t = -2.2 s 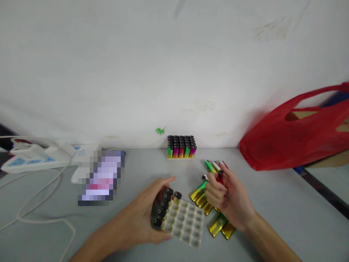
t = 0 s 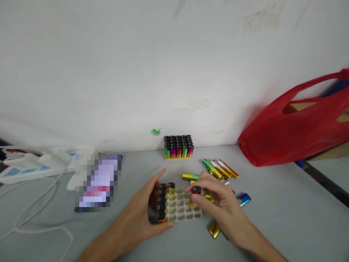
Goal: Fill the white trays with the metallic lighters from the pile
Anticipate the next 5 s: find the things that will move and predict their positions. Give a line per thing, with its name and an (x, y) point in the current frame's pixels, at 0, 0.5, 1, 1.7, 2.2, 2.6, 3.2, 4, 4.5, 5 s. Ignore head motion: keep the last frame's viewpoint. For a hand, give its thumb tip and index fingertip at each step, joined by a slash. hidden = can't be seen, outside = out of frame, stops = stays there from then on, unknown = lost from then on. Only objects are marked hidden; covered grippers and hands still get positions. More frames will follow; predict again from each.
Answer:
white lighter tray: (180, 206) (176, 214) (177, 213) (183, 209) stops
red and gold lighter: (195, 194) (181, 202) (175, 197) stops
green and gold lighter: (191, 177) (191, 177) (191, 177) (196, 182) (196, 177) (207, 178) (205, 182) (205, 186) (207, 189) (197, 193)
left hand: (168, 221)/(164, 172) (168, 226)/(165, 175) stops
right hand: (190, 196)/(184, 195) (180, 209)/(173, 200) (184, 207)/(177, 197) (198, 182)/(198, 180) (197, 180)/(197, 181) (206, 171)/(204, 176) (206, 172)/(207, 198) (204, 175)/(206, 200) (204, 177)/(209, 201) (196, 184)/(187, 195)

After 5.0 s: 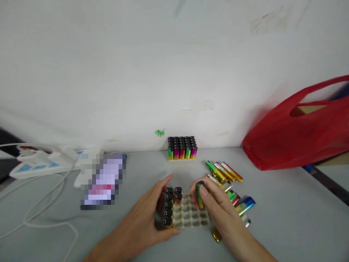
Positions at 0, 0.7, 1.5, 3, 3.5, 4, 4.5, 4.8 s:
green and gold lighter: (200, 195) (181, 211) (178, 204) stops
silver and gold lighter: (213, 179) (213, 179) (215, 181) (211, 183) (218, 188) (217, 180) (217, 180) (203, 191)
right hand: (200, 186)/(191, 196) (181, 219)/(177, 210) (213, 180)/(212, 178) (210, 172)/(201, 186) (214, 178)/(224, 202) (220, 168)/(220, 195) (215, 173)/(217, 195) (201, 190)/(192, 199)

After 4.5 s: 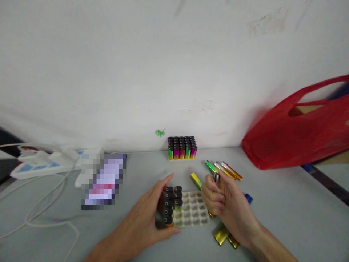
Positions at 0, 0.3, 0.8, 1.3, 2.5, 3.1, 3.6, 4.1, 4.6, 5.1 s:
silver and gold lighter: (216, 179) (203, 190) (185, 216) (179, 212) stops
blue and gold lighter: (248, 199) (248, 199) (248, 199) (248, 199) (258, 180) (208, 175) (211, 175) (213, 178) (212, 179) (207, 183)
right hand: (214, 173)/(216, 194) (201, 188)/(192, 198) (180, 227)/(180, 217) (185, 217)/(184, 207) (254, 170)/(253, 181) (207, 162)/(210, 186) (214, 161)/(212, 189) (213, 167)/(217, 191) (213, 167)/(217, 193) (206, 171)/(203, 192)

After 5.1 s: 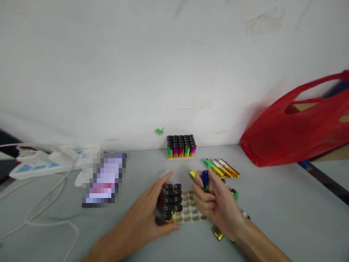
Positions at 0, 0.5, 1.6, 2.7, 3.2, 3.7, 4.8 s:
blue and gold lighter: (206, 180) (191, 220) (178, 216) stops
green and gold lighter: (193, 175) (193, 175) (193, 175) (200, 179) (205, 185) (211, 174) (207, 180)
left hand: (173, 225)/(171, 174) (176, 224)/(171, 174) (174, 234)/(164, 176) unknown
right hand: (205, 168)/(202, 189) (186, 228)/(182, 219) (201, 175)/(202, 174) (200, 169)/(201, 172) (205, 166)/(206, 173) (215, 159)/(209, 185) (206, 167)/(213, 195)

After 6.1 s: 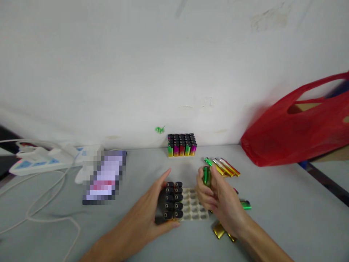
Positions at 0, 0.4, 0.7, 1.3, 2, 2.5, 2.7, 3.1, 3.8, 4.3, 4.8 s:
green and gold lighter: (207, 176) (189, 188) stops
silver and gold lighter: (223, 167) (223, 167) (223, 167) (225, 167) (227, 166) (223, 163) (212, 168) (212, 174) (209, 177) (206, 180) (191, 194)
right hand: (207, 165)/(202, 182) (188, 184)/(182, 186) (187, 186)/(179, 180) (221, 166)/(217, 157) (225, 164)/(225, 165) (218, 156)/(216, 164) (211, 161)/(206, 171) (210, 166)/(215, 186) (206, 166)/(211, 188) (205, 165)/(199, 179) (189, 198)/(185, 190)

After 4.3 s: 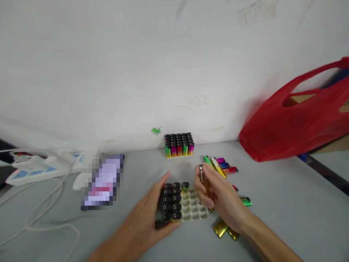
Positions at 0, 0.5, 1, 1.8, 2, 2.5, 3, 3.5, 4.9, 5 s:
silver and gold lighter: (204, 180) (189, 194) (188, 193) stops
green and gold lighter: (208, 161) (208, 161) (208, 161) (208, 161) (208, 161) (210, 165) (203, 167) (201, 172) (209, 180) (210, 176)
right hand: (202, 165)/(197, 179) (187, 199)/(183, 191) (189, 195)/(187, 190) (213, 164)/(215, 162) (216, 164)/(221, 162) (210, 167)/(210, 162) (205, 169)/(206, 168) (203, 172)/(203, 173) (205, 169)/(212, 191) (206, 166)/(212, 188)

